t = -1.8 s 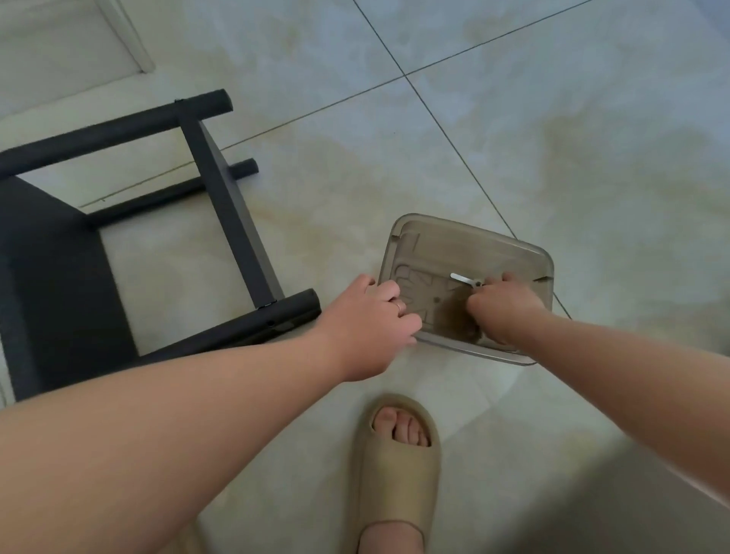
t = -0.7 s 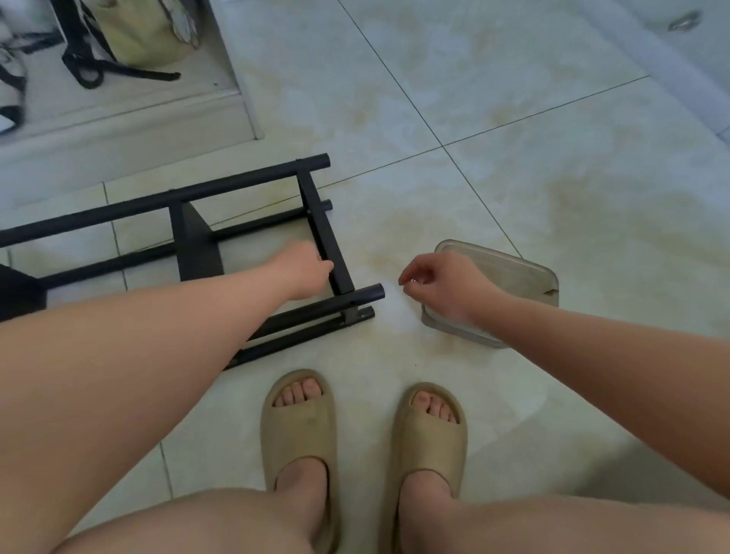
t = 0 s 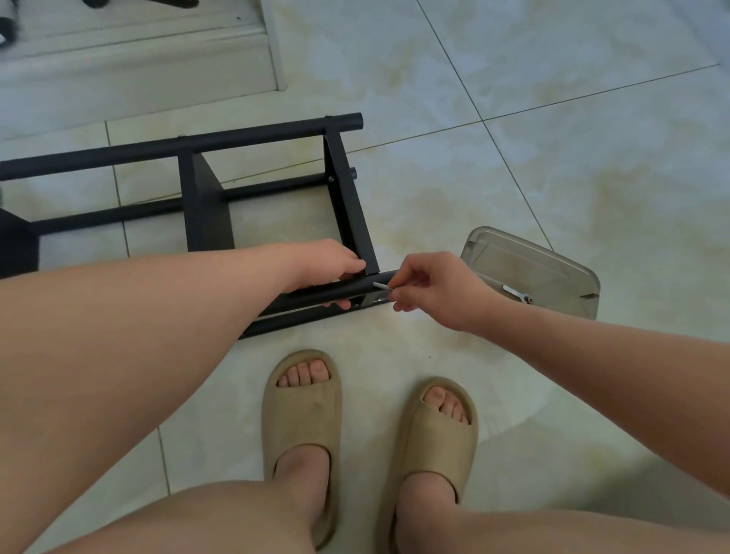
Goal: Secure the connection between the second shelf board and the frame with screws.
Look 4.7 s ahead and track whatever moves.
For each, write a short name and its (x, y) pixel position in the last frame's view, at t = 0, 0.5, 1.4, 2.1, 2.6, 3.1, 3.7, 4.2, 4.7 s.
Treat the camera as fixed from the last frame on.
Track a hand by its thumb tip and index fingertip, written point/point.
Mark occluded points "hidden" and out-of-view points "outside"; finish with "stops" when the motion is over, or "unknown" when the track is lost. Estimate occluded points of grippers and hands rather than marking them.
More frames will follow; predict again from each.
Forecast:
left hand: (364, 262)/(362, 282) (366, 263)/(362, 285) (368, 260)/(359, 279) (368, 251)/(360, 270) (467, 254)/(462, 240) (487, 318)/(467, 319) (486, 315)/(467, 317) (487, 273)/(481, 275) (387, 208)/(413, 234)
right hand: (396, 294)/(396, 294) (389, 295)/(385, 299) (379, 284)/(379, 287) (367, 281)/(396, 265) (539, 293)/(540, 296) (543, 303)/(530, 302) (535, 296)/(526, 301) (516, 274)/(510, 279) (406, 210)/(394, 210)

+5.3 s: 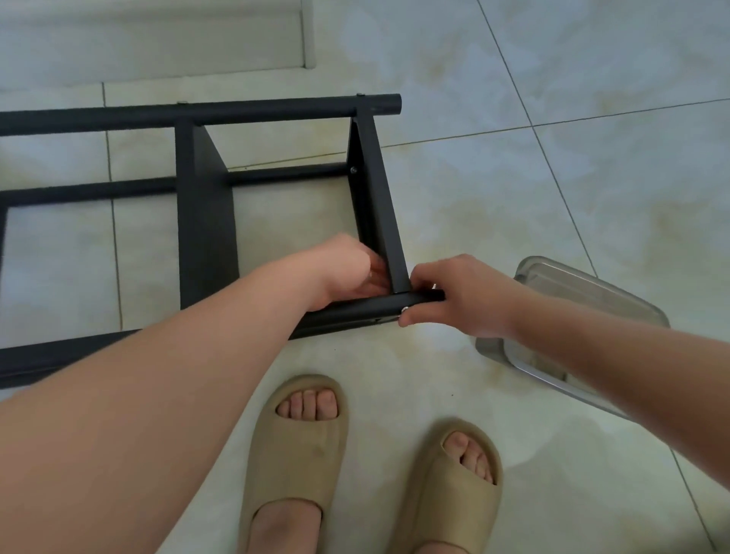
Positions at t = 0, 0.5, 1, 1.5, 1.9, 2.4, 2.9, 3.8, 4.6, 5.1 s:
left hand: (361, 281)/(391, 281) (370, 282)/(399, 279) (373, 292)/(394, 291) (372, 291)/(395, 291) (370, 299)/(396, 296) (379, 294)/(392, 292) (383, 293)/(386, 291) (382, 298)/(390, 296) (391, 292)/(399, 299) (392, 291)/(400, 297)
right hand: (398, 322)/(419, 304) (393, 308)/(397, 222) (392, 317)/(374, 209) (390, 311)/(378, 212) (393, 314)/(379, 220) stops

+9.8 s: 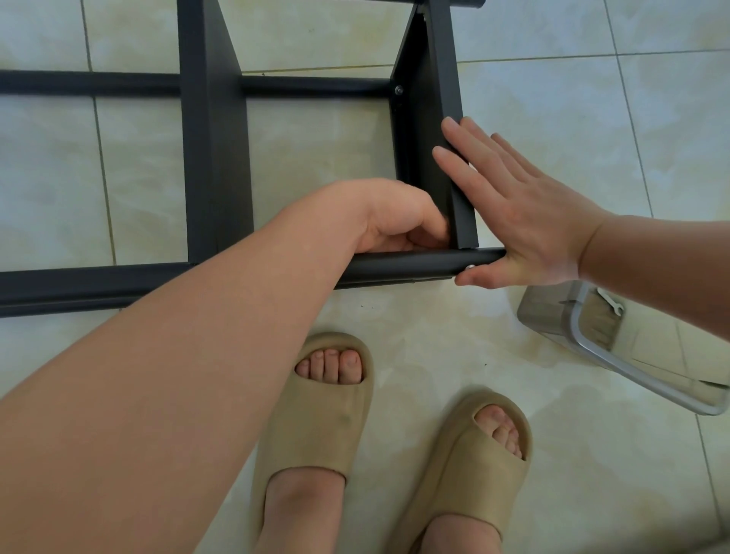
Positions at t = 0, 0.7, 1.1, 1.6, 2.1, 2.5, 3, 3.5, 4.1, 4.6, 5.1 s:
black metal shelf rack: (214, 131) (214, 129) (215, 129) (206, 132) (204, 133) (204, 132) (203, 131) (203, 132) (202, 132) (220, 135) (248, 133)
silver screw: (470, 267) (470, 267) (472, 264) (471, 262) (472, 262) (472, 262) (472, 261) (473, 262) (472, 261) (482, 276) (489, 289)
left hand: (441, 246)/(460, 255) (446, 244)/(452, 249) (444, 243)/(451, 249) (437, 245)/(443, 242) (441, 237)/(453, 243) (435, 245)/(444, 242) (438, 246)/(455, 244) (435, 247)/(452, 247) (439, 246)/(455, 240) (451, 256)/(464, 255) (461, 267)/(472, 270)
right hand: (447, 269)/(440, 145) (451, 264)/(449, 146) (452, 263)/(446, 148) (448, 261)/(439, 145) (449, 262)/(438, 146) (448, 263)/(437, 148) (448, 263)/(438, 147) (447, 263)/(437, 147) (448, 263)/(437, 148) (459, 277)/(454, 161) (466, 289)/(469, 176)

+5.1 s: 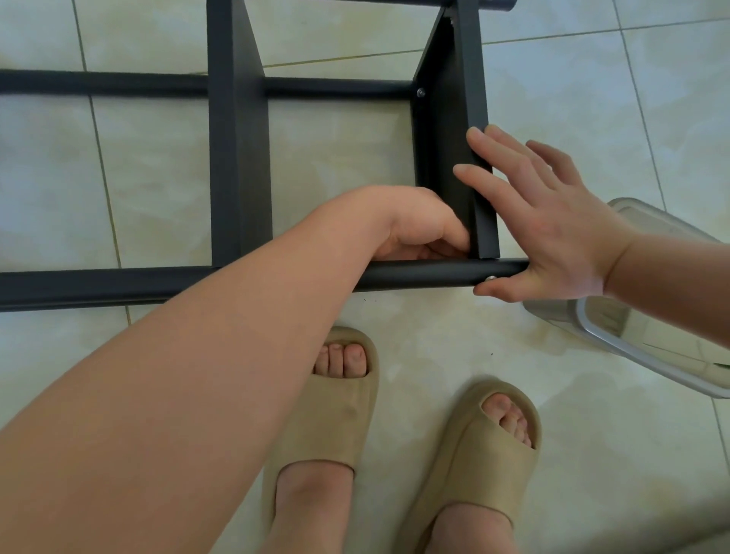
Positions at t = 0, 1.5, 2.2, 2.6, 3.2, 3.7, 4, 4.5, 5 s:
black metal shelf rack: (240, 130) (234, 129) (234, 127) (233, 126) (228, 125) (201, 108) (199, 112) (215, 127) (215, 127)
silver screw: (490, 278) (484, 277) (484, 277) (484, 276) (482, 272) (466, 227) (465, 227) (468, 238) (468, 238)
left hand: (461, 256)/(472, 260) (460, 253)/(466, 262) (458, 256)/(465, 256) (460, 255)/(463, 264) (453, 251)/(462, 255) (435, 215)/(450, 221) (437, 193)/(455, 201) (507, 168)/(509, 163) (593, 350)/(574, 313)
right hand: (467, 279)/(466, 163) (459, 278)/(459, 161) (459, 278)/(459, 160) (458, 278)/(458, 161) (457, 274)/(452, 158) (443, 235)/(428, 119) (447, 236)/(422, 113) (634, 272)/(620, 211) (670, 291)/(639, 279)

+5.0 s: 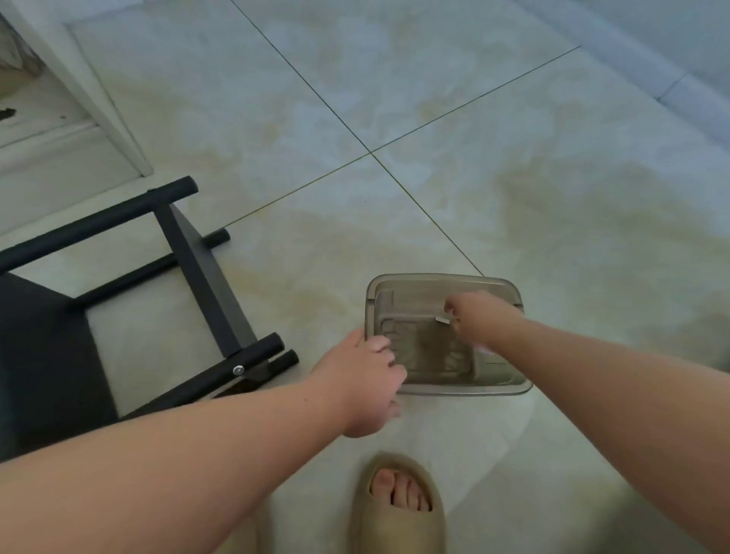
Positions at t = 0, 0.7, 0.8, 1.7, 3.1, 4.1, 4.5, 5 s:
black metal shelf rack: (48, 366) (48, 366) (48, 366) (48, 366) (48, 366) (38, 362) (55, 342) (43, 338)
small silver wrench: (444, 321) hidden hidden (331, 243) (2, 438) hidden hidden (226, 379)
left hand: (399, 402)/(389, 373) (406, 389)/(382, 383) (405, 389)/(382, 384) (177, 411)/(191, 413) outside (194, 387)/(211, 402) (198, 392)/(211, 406) (219, 370)/(215, 377)
right hand: (466, 317)/(450, 314) (450, 321)/(440, 315) (450, 327)/(439, 315) (376, 252)/(330, 242) (28, 423)/(58, 446) (214, 401)/(180, 293) (221, 424)/(199, 302) (214, 419)/(195, 305)

